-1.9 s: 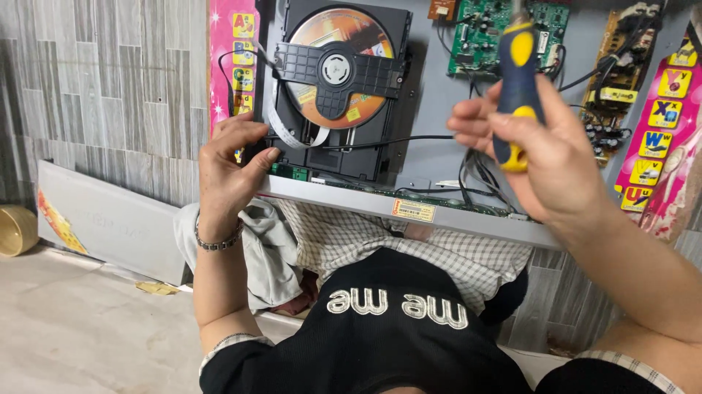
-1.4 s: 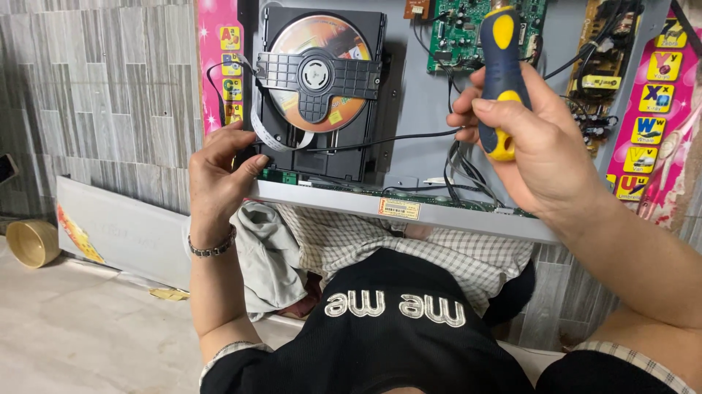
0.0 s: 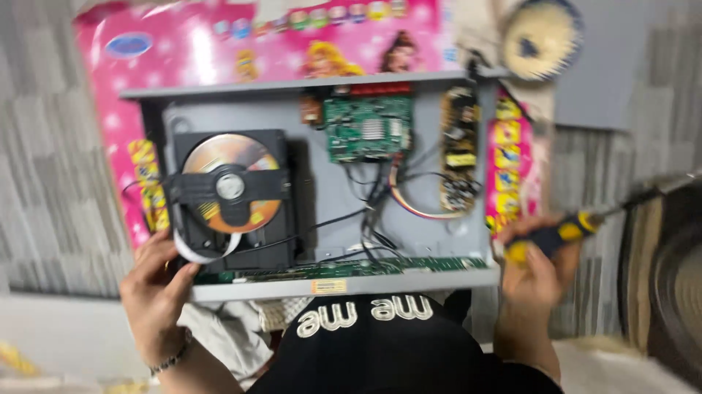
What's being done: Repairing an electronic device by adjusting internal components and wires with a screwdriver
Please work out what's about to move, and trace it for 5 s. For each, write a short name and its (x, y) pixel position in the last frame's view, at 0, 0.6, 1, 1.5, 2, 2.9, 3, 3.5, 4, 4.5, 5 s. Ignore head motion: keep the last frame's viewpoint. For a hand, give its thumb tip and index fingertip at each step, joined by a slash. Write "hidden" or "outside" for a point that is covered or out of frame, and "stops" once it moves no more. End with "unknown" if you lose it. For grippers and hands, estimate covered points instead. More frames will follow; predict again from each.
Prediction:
blue and yellow screwdriver: (581, 224) (582, 27) (525, 14) (618, 41) (457, 264) (431, 309) (424, 311) (419, 318) (405, 317) (390, 296) (413, 292)
small metal screw: hidden hidden hidden hidden (390, 311) (307, 280) (318, 282) (322, 302) (309, 307) (283, 282) (304, 269)
left hand: (199, 269)/(187, 249) (194, 270)/(175, 245) (197, 271)/(179, 248) (183, 298)/(153, 303) (380, 334)/(374, 321) (301, 284)/(306, 279) (311, 283)/(315, 280) (314, 298)/(316, 303) (305, 310)/(305, 305) (278, 283)/(285, 278) (285, 287)/(294, 272)
right hand: (531, 253)/(552, 218) (551, 66)/(576, 42) (529, 55)/(553, 28) (539, 104)/(566, 78) (395, 307)/(431, 294) (457, 356)/(431, 296) (452, 355)/(426, 302) (448, 358)/(418, 307) (429, 345)/(402, 314) (441, 366)/(408, 287) (446, 336)/(456, 317)

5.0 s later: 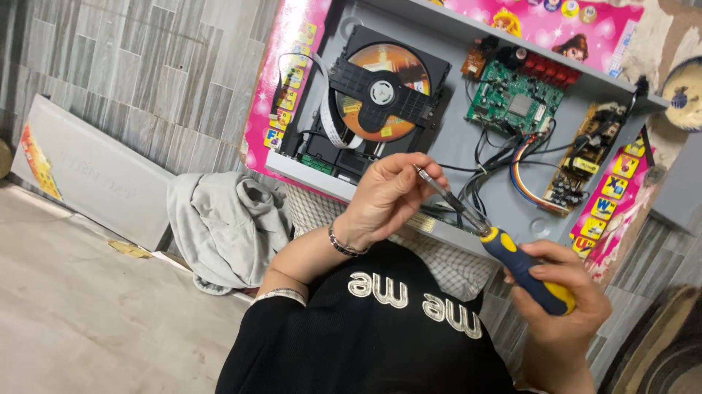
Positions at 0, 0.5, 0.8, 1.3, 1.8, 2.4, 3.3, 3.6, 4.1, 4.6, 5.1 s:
blue and yellow screwdriver: (497, 241) (522, 239) (492, 207) (476, 193) (512, 206) (514, 239) (463, 190) (460, 188) (438, 186) (429, 188) (445, 191)
small metal screw: (420, 171) (433, 185) (414, 177) (409, 168) (425, 168) (409, 205) (403, 169) (404, 169) (412, 165) hidden hidden
left hand: (409, 172)/(425, 162) (356, 179)/(354, 172) (353, 186)/(353, 175) (356, 186)/(355, 176) (402, 190)/(394, 174) (405, 210)/(409, 202) (335, 181)/(330, 176) stops
right hand: (512, 290)/(536, 274) (556, 285)/(571, 259) (528, 245)/(531, 216) (509, 227)/(507, 198) (551, 246)/(556, 217) (562, 274)/(563, 246) (494, 222)/(487, 197) (489, 218)/(482, 194) (447, 213)/(441, 181) (430, 223)/(416, 204) (438, 206)/(428, 168)

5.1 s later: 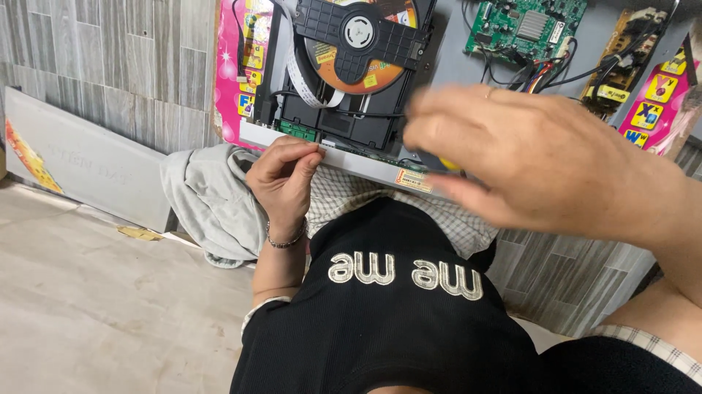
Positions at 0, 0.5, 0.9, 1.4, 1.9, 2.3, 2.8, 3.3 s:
blue and yellow screwdriver: (444, 162) (497, 137) (525, 199) (554, 213) (542, 218) (550, 222) (517, 220) (551, 197)
small metal screw: hidden hidden hidden hidden (391, 169) (401, 182) (381, 171) (400, 159)
left hand: (323, 154)/(316, 148) (323, 152)/(317, 147) (327, 155)/(318, 140) (362, 169)/(377, 161) (382, 171)/(389, 164) (393, 183)/(400, 176) (381, 176)/(377, 169) (384, 180)/(378, 131)
right hand: (438, 180)/(420, 136) (522, 143)/(538, 124) (590, 266)/(615, 226) (689, 204)/(664, 208) outside/(692, 236) outside/(686, 233) (631, 302)/(662, 271) (659, 245)/(695, 218)

